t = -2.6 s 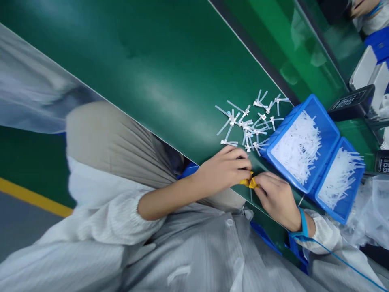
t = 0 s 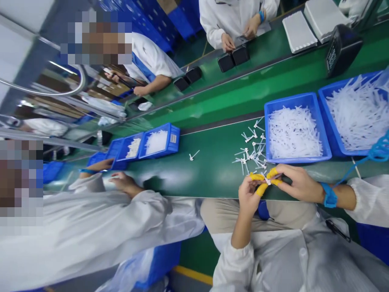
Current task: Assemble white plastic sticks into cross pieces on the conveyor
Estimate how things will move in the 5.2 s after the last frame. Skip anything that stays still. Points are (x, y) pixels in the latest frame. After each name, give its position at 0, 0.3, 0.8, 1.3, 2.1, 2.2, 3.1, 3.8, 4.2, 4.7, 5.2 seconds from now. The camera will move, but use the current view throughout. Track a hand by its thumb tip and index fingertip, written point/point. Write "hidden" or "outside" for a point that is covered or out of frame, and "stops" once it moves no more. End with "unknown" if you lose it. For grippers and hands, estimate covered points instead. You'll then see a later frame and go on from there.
left hand: (267, 184)/(263, 180) (271, 184)/(266, 180) (270, 183)/(267, 187) (268, 185)/(266, 183) (261, 183)/(262, 181) (263, 184)/(263, 183) (264, 184)/(262, 180) (263, 184)/(262, 180) (263, 184)/(262, 179) (263, 184)/(262, 180) (266, 188)/(262, 183)
right hand: (274, 180)/(269, 180) (274, 179)/(269, 178) (277, 181)/(270, 181) (273, 179)/(268, 178) (272, 178)/(267, 180) (273, 178)/(268, 181) (290, 138)/(284, 135) (292, 142)/(287, 141) (295, 136)/(285, 133) (294, 133)/(284, 131) (294, 128)/(279, 128)

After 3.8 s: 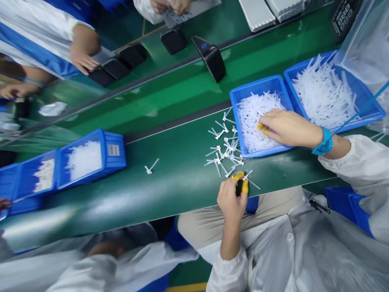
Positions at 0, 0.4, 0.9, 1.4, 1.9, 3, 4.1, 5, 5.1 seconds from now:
white connector with plastic sticks: (245, 178) (245, 177) (245, 178) (249, 180) (248, 181) (249, 181) (250, 181) stops
left hand: (244, 181)/(242, 177) (244, 181)/(242, 176) (244, 181)/(242, 177) (247, 184)/(243, 180) (247, 185)/(247, 185) (249, 184)/(244, 181) (248, 184)/(246, 183) stops
right hand: (266, 131)/(261, 130) (269, 124)/(258, 122) (267, 121)/(256, 120) (266, 115)/(251, 117) (250, 179)/(246, 182) (254, 178)/(252, 179) (254, 178)/(251, 183) (253, 178)/(255, 185) (253, 178)/(255, 184)

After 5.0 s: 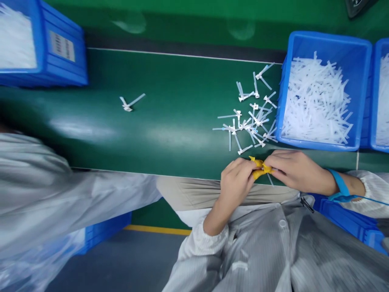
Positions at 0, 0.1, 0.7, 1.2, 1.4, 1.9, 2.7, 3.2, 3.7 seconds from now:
translucent white plastic stick: hidden hidden hidden hidden hidden (273, 166) (273, 158) (277, 165) (277, 164)
left hand: (260, 169)/(259, 169) (260, 169)/(259, 169) (259, 168)/(256, 164) (259, 167)/(257, 166) (259, 167)/(257, 163) (255, 170)/(254, 165) (263, 167)/(255, 162) (264, 169)/(258, 166) (262, 168)/(257, 168)
right hand: (271, 167)/(271, 175) (270, 167)/(271, 174) (270, 168)/(261, 166) (269, 168)/(263, 169) (268, 167)/(264, 169) (274, 168)/(266, 167) (269, 165)/(266, 160) (270, 169)/(270, 164) (273, 167)/(270, 165)

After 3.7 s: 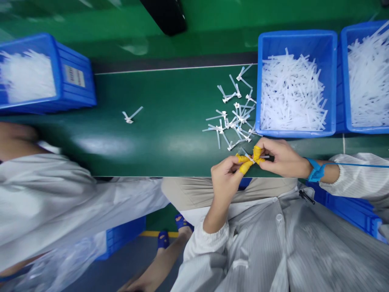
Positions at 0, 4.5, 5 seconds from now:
left hand: (251, 163)/(247, 162) (253, 165)/(253, 160) (254, 162)/(251, 154)

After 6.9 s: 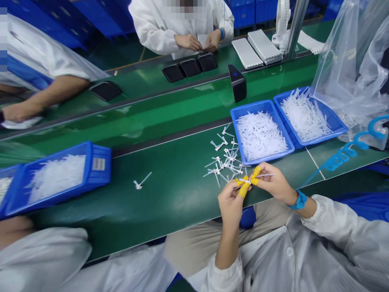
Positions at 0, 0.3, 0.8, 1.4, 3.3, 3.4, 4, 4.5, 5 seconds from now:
white connector with plastic sticks: (249, 182) (249, 181) (248, 182) (192, 163) (184, 155) (184, 155) (184, 155) hidden hidden
white connector with plastic sticks: hidden hidden hidden hidden (220, 138) (217, 137) (207, 92) (158, 85) (196, 95)
translucent white plastic stick: (261, 177) (262, 177) (260, 178) (199, 153) hidden hidden hidden hidden hidden
bunch of white plastic sticks: hidden hidden hidden hidden hidden hidden (310, 118) (275, 67) (206, 42)
left hand: (249, 184)/(248, 185) (249, 184)/(249, 187) (248, 184)/(250, 188) (191, 166)/(192, 163) (218, 138)/(221, 138) (216, 135)/(219, 137) (197, 85)/(200, 90) (148, 73)/(158, 79) (198, 91)/(193, 97)
right hand: (250, 182)/(254, 176) (250, 183)/(254, 178) (250, 184)/(251, 181) (306, 119)/(307, 111) unknown

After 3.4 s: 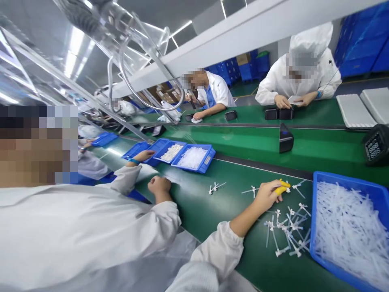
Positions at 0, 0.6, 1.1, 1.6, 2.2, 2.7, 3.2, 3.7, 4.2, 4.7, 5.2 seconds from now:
white connector with plastic sticks: (288, 190) (318, 174) (314, 213) (322, 198) (324, 184) (314, 179) (313, 178) (316, 182) (314, 184) (313, 181) (307, 174)
bunch of white plastic sticks: hidden outside outside (378, 188) (344, 163) (363, 175) (360, 182) (366, 187) (362, 189) (354, 194) (339, 183)
left hand: (289, 189)/(288, 189) (312, 170)/(306, 163) (323, 219)/(303, 185) (331, 205)/(311, 188) (325, 188)/(308, 174) (309, 176)/(295, 164) (310, 176)/(294, 166) (316, 181)/(297, 169) (319, 186)/(295, 176) (319, 187)/(292, 178) (306, 177)/(294, 174)

